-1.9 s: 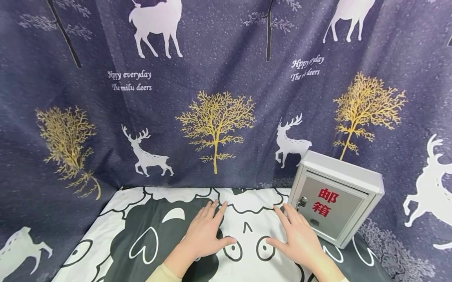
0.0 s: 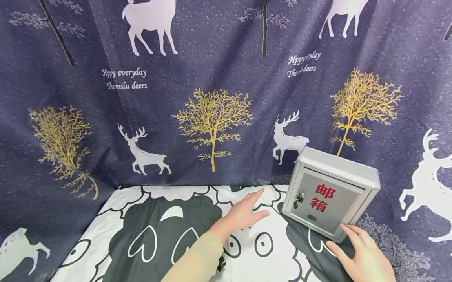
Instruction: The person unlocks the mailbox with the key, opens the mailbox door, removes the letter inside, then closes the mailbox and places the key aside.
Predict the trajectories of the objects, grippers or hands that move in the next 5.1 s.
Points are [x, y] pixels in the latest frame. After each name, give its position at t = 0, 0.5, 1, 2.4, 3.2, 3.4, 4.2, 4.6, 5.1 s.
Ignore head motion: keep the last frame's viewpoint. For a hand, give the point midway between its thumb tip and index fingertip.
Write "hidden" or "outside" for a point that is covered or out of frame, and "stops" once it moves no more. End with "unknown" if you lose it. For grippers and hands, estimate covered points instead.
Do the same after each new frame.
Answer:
silver metal mailbox: [330, 193] [330, 193] [330, 193] [331, 193] [321, 195] [313, 194] [271, 185] [253, 182] [236, 181]
black-headed keys: [297, 201] [297, 201] [297, 201] [297, 201] [289, 204] [281, 204] [245, 201] [229, 200] [215, 202]
left hand: [266, 199] [272, 191] [277, 186] [291, 184] [280, 188] [272, 188] [235, 185] [217, 186] [203, 189]
right hand: [335, 235] [354, 226] [355, 215] [356, 214] [345, 214] [337, 214] [296, 200] [277, 195] [264, 194]

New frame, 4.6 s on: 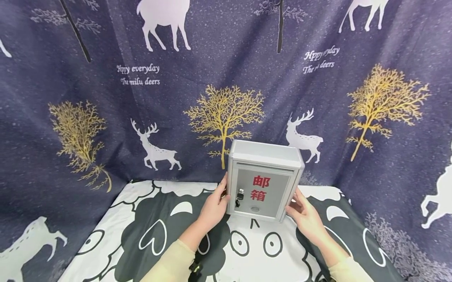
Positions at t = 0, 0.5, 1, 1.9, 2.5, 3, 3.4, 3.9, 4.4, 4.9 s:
silver metal mailbox: [263, 181] [247, 180] [241, 181] stops
black-headed keys: [239, 198] [225, 200] stops
left hand: [227, 184] [213, 186] stops
right hand: [288, 195] [274, 194] [269, 192] [268, 193] [269, 191] [269, 190] [271, 187] [264, 192] [243, 200] [226, 201]

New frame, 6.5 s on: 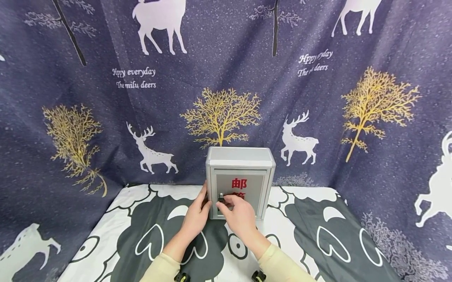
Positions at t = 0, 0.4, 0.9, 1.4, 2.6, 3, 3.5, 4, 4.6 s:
black-headed keys: [221, 201] [221, 201] [220, 200] [220, 200] [220, 202] [219, 203] [218, 204] [219, 207] [221, 213]
right hand: [219, 203] [219, 202] [219, 202] [218, 202] [218, 202] [218, 202] [217, 204] [218, 207] [220, 212]

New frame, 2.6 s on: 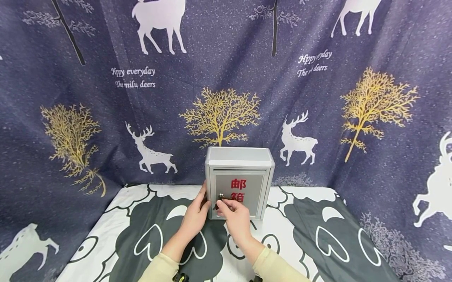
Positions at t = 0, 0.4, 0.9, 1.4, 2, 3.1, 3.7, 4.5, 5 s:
black-headed keys: [219, 202] [218, 203] [218, 204] [219, 207] [220, 213] [227, 225] [233, 232] [244, 238] [251, 240]
right hand: [217, 202] [217, 202] [216, 204] [218, 207] [219, 212] [227, 224] [233, 230] [244, 236] [251, 240]

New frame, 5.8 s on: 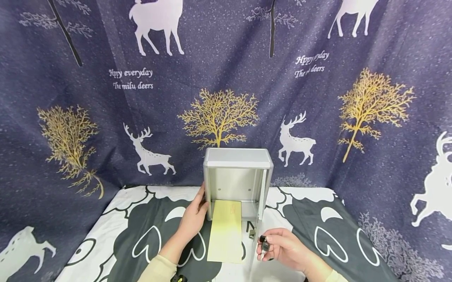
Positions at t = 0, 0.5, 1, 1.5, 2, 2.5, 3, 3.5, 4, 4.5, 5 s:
black-headed keys: [264, 244] [271, 245] [278, 246] [283, 246] stops
left hand: [206, 192] [206, 192] [205, 192] [206, 192] [205, 194] [204, 202] [210, 216] [213, 227] [214, 229] [216, 231] [221, 231]
right hand: [263, 244] [270, 243] [277, 244] [280, 242] stops

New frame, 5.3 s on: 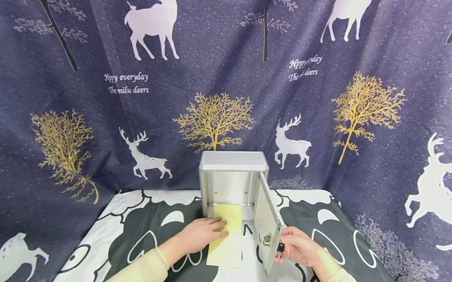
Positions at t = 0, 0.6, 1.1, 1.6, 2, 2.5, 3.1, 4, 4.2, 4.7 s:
yellow envelope: [226, 234] [230, 234] [230, 235] [230, 235] [228, 232] [223, 226] [212, 216] [194, 209] [189, 208] [177, 209]
left hand: [220, 236] [221, 237] [220, 239] [219, 237] [218, 234] [214, 228] [202, 221] [183, 215] [179, 213] [167, 211]

